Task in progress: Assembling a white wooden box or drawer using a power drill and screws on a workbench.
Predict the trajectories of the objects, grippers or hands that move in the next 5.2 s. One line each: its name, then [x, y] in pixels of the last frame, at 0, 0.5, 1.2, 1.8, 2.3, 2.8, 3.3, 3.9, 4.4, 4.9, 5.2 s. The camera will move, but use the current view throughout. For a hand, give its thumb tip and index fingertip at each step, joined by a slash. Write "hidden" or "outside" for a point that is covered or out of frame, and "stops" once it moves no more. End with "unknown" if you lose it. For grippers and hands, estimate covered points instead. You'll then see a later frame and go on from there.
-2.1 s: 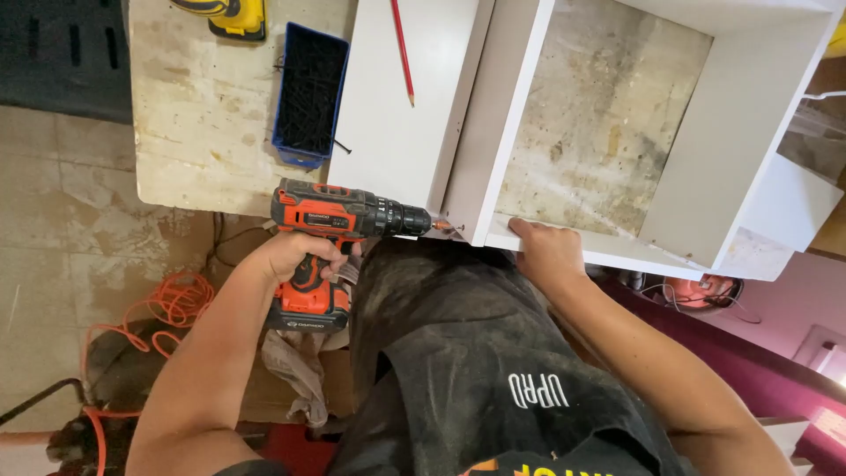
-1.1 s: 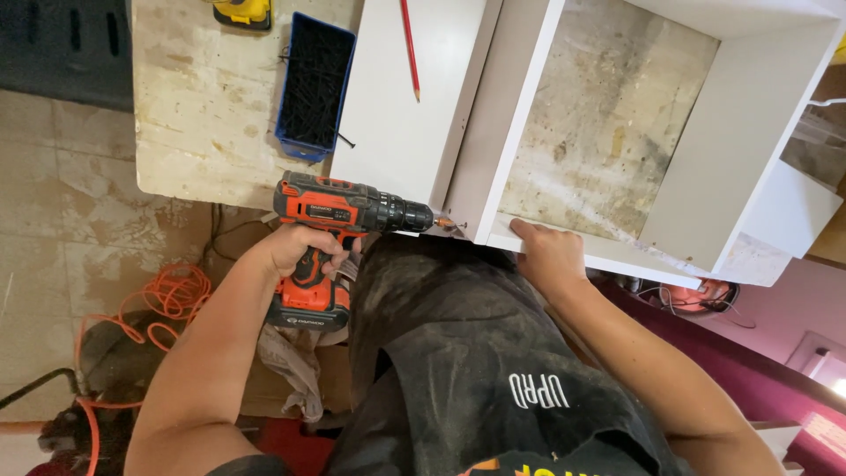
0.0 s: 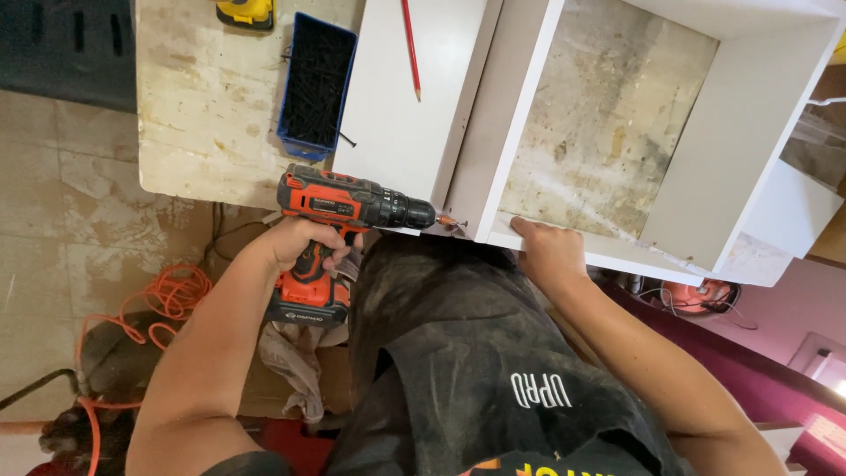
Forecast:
orange and black cordless drill: [332, 221] [334, 219] [337, 218] [342, 215] [342, 214] [343, 215] [343, 215] [345, 215] [342, 212] [325, 206] [296, 195]
left hand: [346, 250]/[347, 248] [349, 246]/[351, 243] [353, 243]/[351, 244] [358, 243]/[351, 251] [357, 243]/[354, 247] [357, 242]/[355, 245] [357, 240]/[358, 241] [359, 242]/[359, 243] [355, 240]/[354, 242] [334, 233]/[343, 231] [299, 218]/[319, 215]

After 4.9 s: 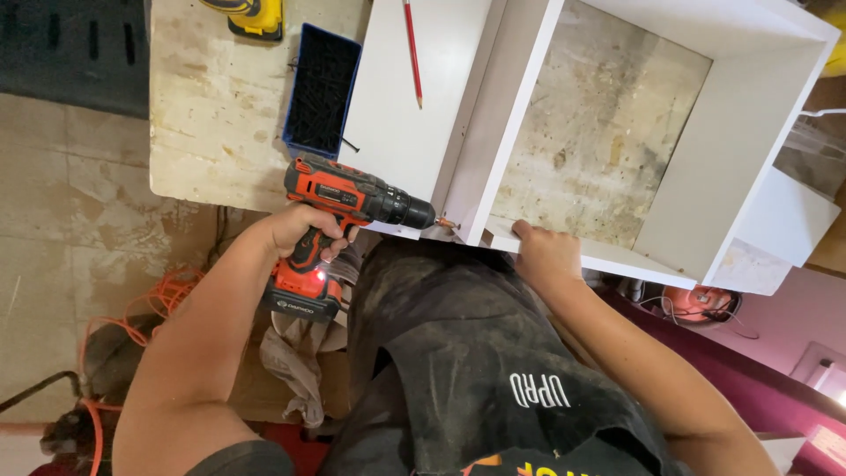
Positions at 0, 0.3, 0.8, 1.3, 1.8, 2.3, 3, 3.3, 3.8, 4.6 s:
orange and black cordless drill: [332, 212] [303, 200] [128, 244] [183, 126] [193, 130] [188, 131] stops
black screw: [350, 145] [350, 145] [350, 145] [350, 145] [350, 145] [350, 145] [425, 202] [455, 224] stops
left hand: [339, 238]/[348, 236] [305, 223]/[324, 220] [189, 263]/[197, 226] [234, 131]/[226, 123] [247, 138]/[214, 118] [255, 201]/[188, 185] [393, 157]/[393, 160] [447, 214]/[445, 205] [448, 219]/[442, 221] [443, 224]/[448, 216]

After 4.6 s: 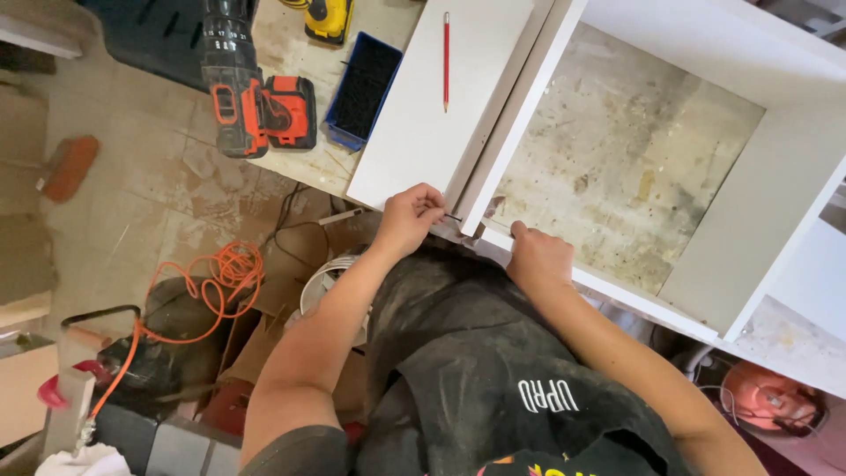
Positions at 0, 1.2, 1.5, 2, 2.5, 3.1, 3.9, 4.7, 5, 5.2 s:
orange and black cordless drill: [247, 93] outside outside outside outside stops
yellow cordless drill: [325, 17] [325, 17] [325, 17] [325, 17] outside [290, 96] [326, 206] [330, 203] [331, 192] [329, 191]
narrow white wooden board: [600, 284] [603, 274] [607, 269] [603, 268] [602, 267] [601, 270] [597, 278] [596, 279] [597, 281] [595, 285]
left hand: [440, 211]/[445, 204] outside outside outside [328, 18]/outside [267, 67]/[298, 60] [338, 204]/[313, 224] [342, 207]/[321, 220] [345, 200]/[312, 208] [343, 191]/[316, 214]

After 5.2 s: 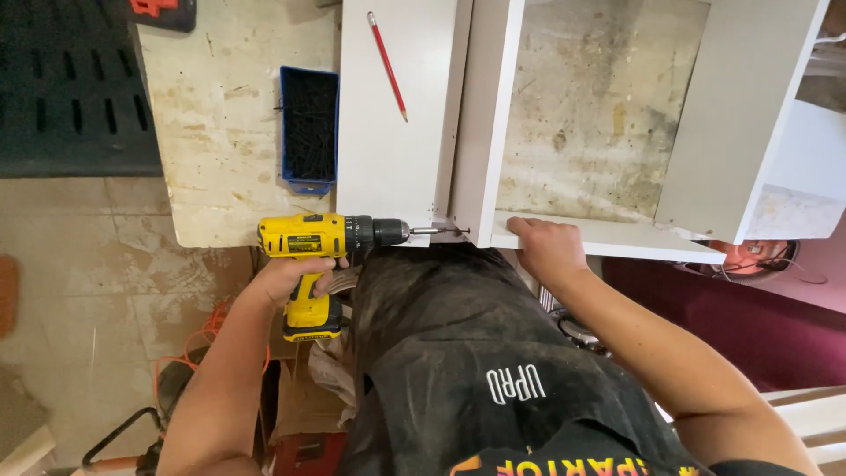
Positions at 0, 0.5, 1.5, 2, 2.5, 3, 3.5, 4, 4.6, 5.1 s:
right hand: [524, 248]/[514, 229] [523, 247]/[514, 229] [516, 247]/[509, 229] [513, 245]/[507, 229] [516, 247]/[508, 230] [518, 247]/[509, 233] [516, 248]/[510, 233] [506, 246]/[500, 229] stops

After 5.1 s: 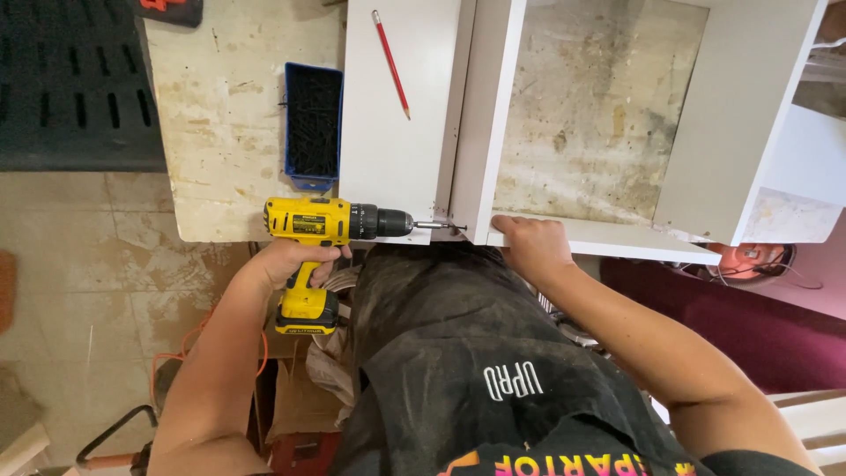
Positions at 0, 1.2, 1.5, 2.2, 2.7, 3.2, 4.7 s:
yellow cordless drill: [320, 237] [323, 233] [326, 234] [332, 234] [338, 234] stops
left hand: [347, 252]/[325, 265] [348, 241]/[330, 265] [351, 240]/[334, 263] [359, 241]/[342, 265] [364, 239]/[349, 263] [365, 242]/[356, 256] [372, 254]/[344, 280]

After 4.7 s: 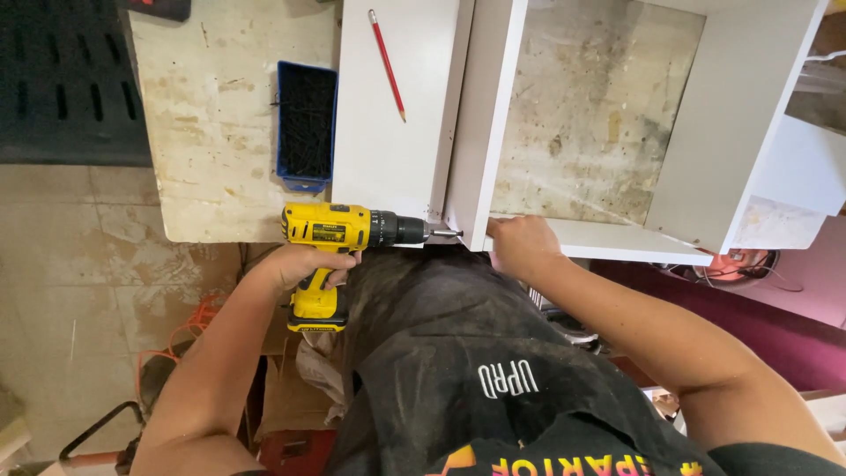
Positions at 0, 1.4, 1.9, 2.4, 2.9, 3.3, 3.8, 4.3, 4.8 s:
yellow cordless drill: [336, 242] [317, 232] [335, 231] [337, 249] [338, 252] [335, 251] [339, 261] [341, 254] [330, 249]
narrow white wooden board: [599, 241] [597, 238] [598, 236] [597, 241] [607, 248] [619, 257] [606, 250] [603, 246] [601, 243]
left hand: [367, 259]/[338, 286] [346, 236]/[314, 272] [360, 242]/[340, 268] [363, 253]/[355, 280] [352, 257]/[364, 270] [350, 256]/[364, 267] [367, 268]/[355, 293] [366, 268]/[340, 297] [359, 262]/[329, 292]
right hand: [498, 249]/[494, 238] [501, 256]/[497, 239] [501, 258]/[495, 241] [495, 255]/[497, 239] [485, 252]/[488, 234] [480, 240]/[490, 239] [474, 251]/[485, 231] [489, 245]/[488, 234] [494, 251]/[490, 238]

